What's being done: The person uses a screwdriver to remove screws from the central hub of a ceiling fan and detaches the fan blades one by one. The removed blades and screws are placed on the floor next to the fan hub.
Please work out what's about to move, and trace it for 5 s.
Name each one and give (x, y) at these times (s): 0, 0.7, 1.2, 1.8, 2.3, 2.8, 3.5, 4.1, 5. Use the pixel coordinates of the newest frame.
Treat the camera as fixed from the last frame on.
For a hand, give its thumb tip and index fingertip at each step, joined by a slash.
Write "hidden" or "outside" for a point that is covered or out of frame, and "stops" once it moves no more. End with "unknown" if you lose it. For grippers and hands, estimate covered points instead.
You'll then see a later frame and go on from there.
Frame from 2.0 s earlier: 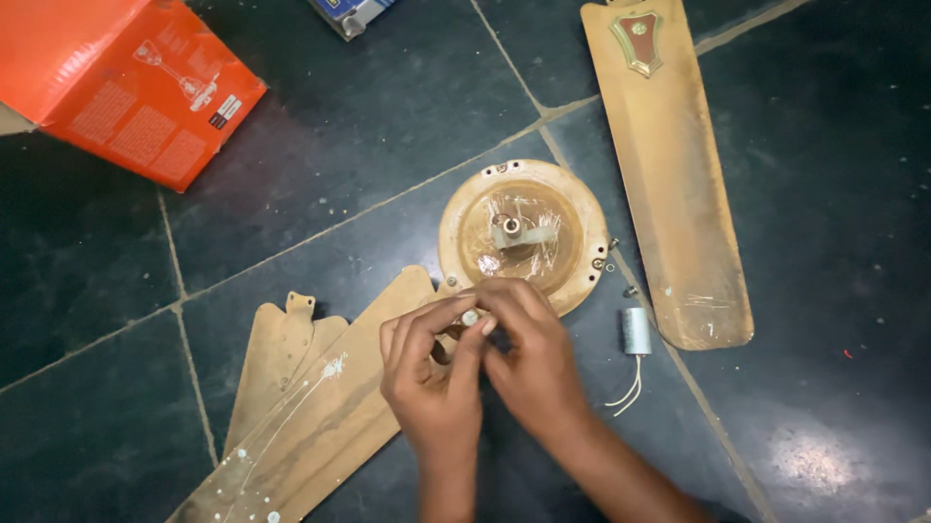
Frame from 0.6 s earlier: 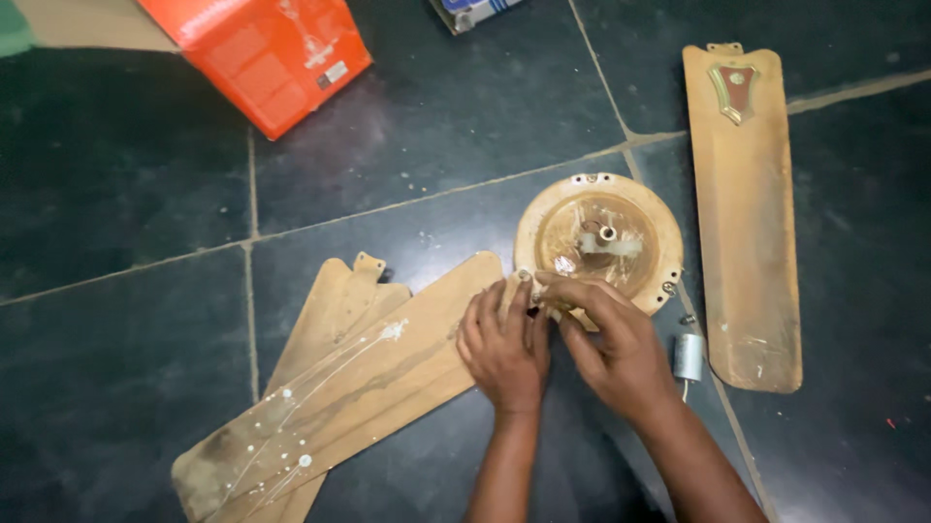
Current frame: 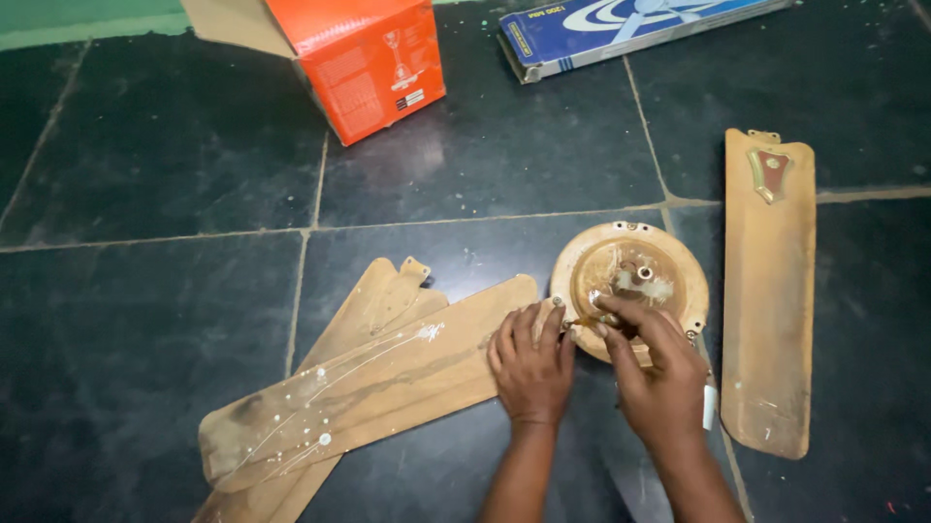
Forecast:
yellow screwdriver: (599, 321) (615, 317) (648, 305) (647, 302) stops
tan fan blade with white floral pattern: (371, 381) (381, 382) (397, 366) (408, 360) stops
small metal screw: hidden (573, 314) (573, 316) (574, 312) (575, 311) hidden hidden hidden (589, 394)
right hand: (606, 328)/(608, 299) (620, 321)/(624, 298) (641, 305)/(651, 284) (652, 300)/(664, 281) (652, 302)/(664, 283) (653, 302)/(664, 284) (654, 301)/(665, 282) (655, 299)/(667, 281) (652, 296)/(669, 275)

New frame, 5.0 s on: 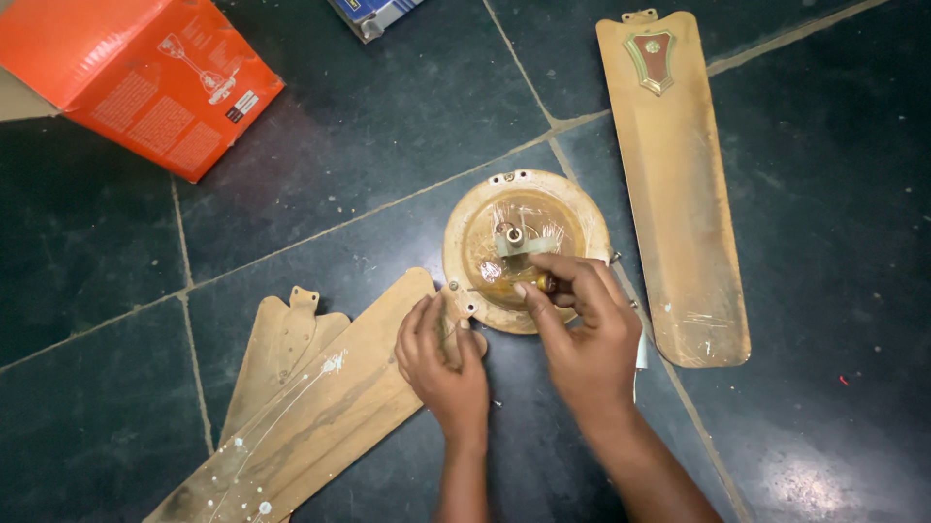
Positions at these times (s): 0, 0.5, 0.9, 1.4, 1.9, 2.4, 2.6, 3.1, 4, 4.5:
yellow screwdriver: (521, 286) (502, 288) (489, 285) (484, 290) (450, 271) (444, 264) (419, 270) (401, 273) (424, 279) (421, 281)
left hand: (463, 324)/(439, 298) (468, 300)/(437, 273) (472, 301)/(436, 275) (478, 308)/(466, 269) (450, 284)/(445, 258) (448, 276)/(439, 267) (440, 267)/(423, 273) (427, 262)/(405, 283) (433, 280)/(382, 234) (411, 287)/(403, 249)
right hand: (524, 286)/(535, 257) (507, 294)/(514, 272) (500, 294)/(507, 270) (485, 308)/(499, 290) (503, 305)/(494, 289) stops

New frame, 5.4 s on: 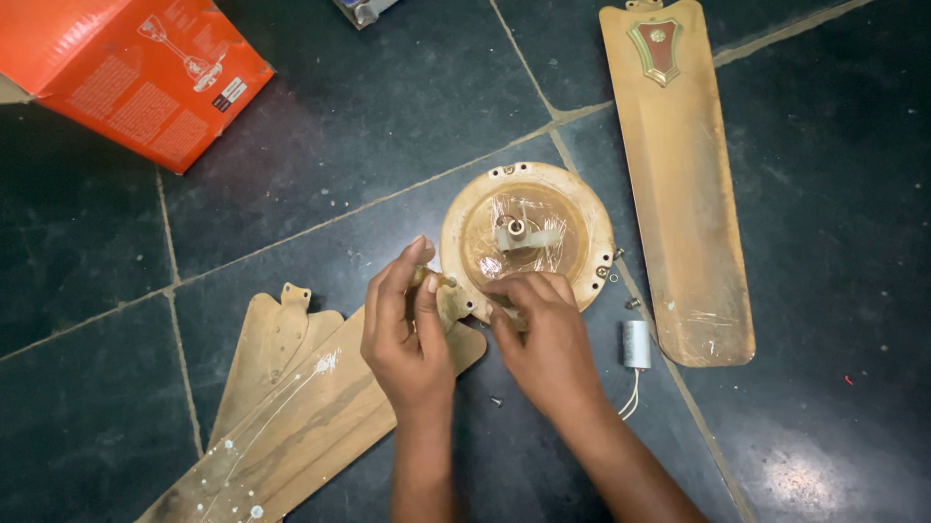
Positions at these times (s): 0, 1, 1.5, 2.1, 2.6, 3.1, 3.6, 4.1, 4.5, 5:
left hand: (425, 281)/(419, 243) (441, 269)/(421, 257) (444, 258)/(407, 271) (409, 281)/(405, 255) (429, 265)/(389, 275) (419, 285)/(424, 257) (435, 271)/(400, 272) (430, 275)/(414, 251) (428, 266)/(415, 257) (423, 274)/(398, 265)
right hand: (493, 312)/(490, 289) (493, 313)/(488, 289) (490, 312)/(487, 289) (489, 312)/(486, 289) (489, 317)/(484, 291) (484, 316)/(481, 292) (483, 316)/(478, 296) stops

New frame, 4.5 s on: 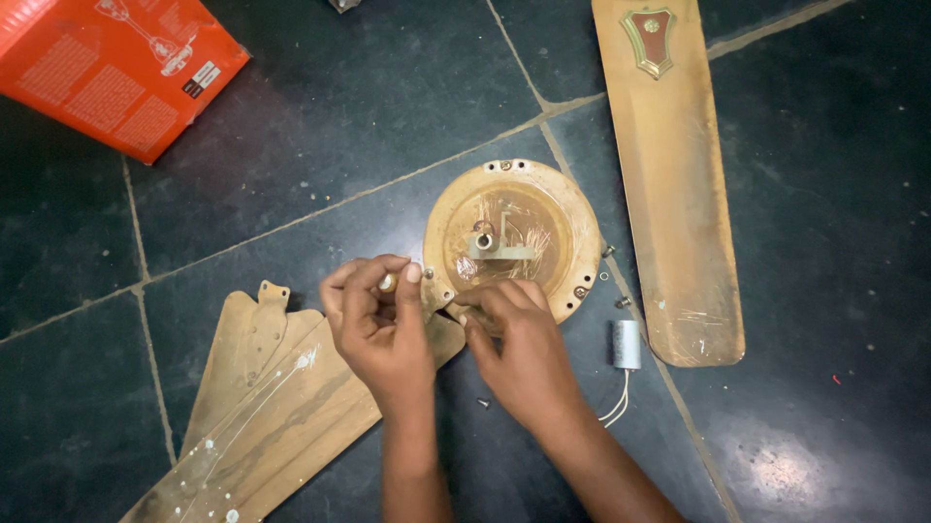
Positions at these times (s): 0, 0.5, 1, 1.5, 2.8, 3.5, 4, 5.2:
yellow screwdriver: (396, 280) (400, 275) (396, 276) (384, 283) (388, 287) (396, 282) (393, 287) (376, 273)
left hand: (412, 268)/(398, 259) (407, 278)/(380, 268) (393, 280)/(386, 256) (394, 272)/(351, 280) (399, 281)/(354, 295) (406, 285)/(365, 286) (384, 297)/(386, 272) (380, 263)/(338, 273)

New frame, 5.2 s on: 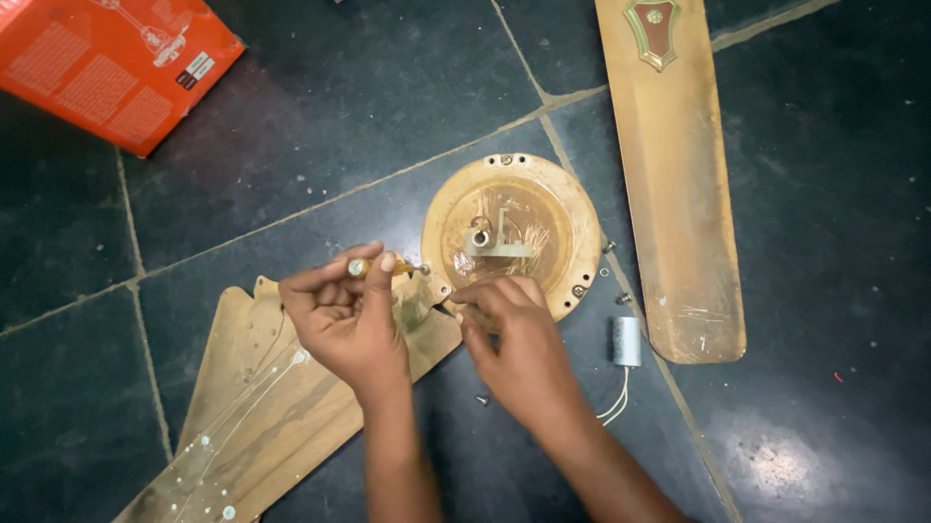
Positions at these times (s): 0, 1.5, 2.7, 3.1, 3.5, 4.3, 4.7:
yellow screwdriver: (378, 267) (380, 274) (385, 284) (409, 312) (456, 309) (507, 261) (505, 261)
left hand: (382, 258)/(339, 267) (395, 265)/(346, 262) (369, 293)/(363, 291) (422, 367)/(413, 363) (454, 376)/(447, 373) (421, 279)/(413, 270) (424, 275)/(415, 272)
right hand: (464, 320)/(456, 299) (465, 324)/(455, 300) (466, 321)/(458, 298) (461, 321)/(457, 308) (456, 323)/(445, 323) (508, 284)/(502, 271) (505, 284)/(498, 273)

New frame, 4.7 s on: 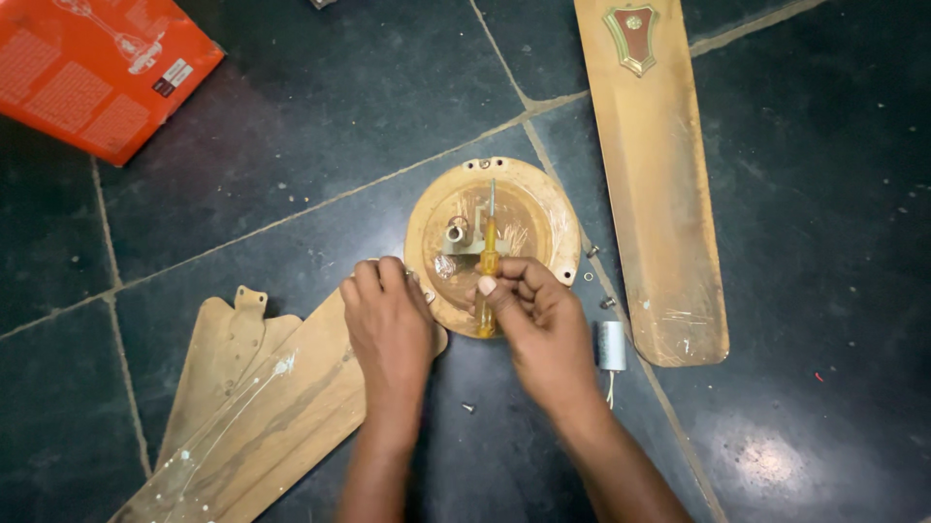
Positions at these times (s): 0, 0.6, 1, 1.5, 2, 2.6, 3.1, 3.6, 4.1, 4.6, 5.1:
yellow screwdriver: (489, 261) (484, 265) (485, 260) (482, 262) (482, 272) (492, 265) (496, 261) (491, 261) (498, 251) (584, 237) (626, 271)
tan fan blade with white floral pattern: (272, 421) (272, 421) (272, 421) (272, 421) (243, 436) (238, 442) (188, 463) (181, 449) (199, 404) stops
left hand: (411, 277)/(403, 274) (411, 259)/(399, 266) (364, 239)/(347, 238) (358, 247)/(350, 240) (401, 353)/(342, 277) (377, 422)/(350, 305) (277, 419)/(229, 317) (282, 412)/(214, 313) (473, 361)/(370, 298) (530, 359)/(415, 321) (544, 356)/(475, 313)
right hand: (488, 283)/(483, 273) (484, 283)/(476, 272) (486, 282)/(476, 268) (481, 285)/(474, 270) (484, 294)/(479, 279) (496, 286)/(488, 270) (497, 280)/(489, 265) (495, 282)/(490, 267) (496, 274)/(491, 262) (587, 245)/(574, 227) (639, 285)/(643, 268)

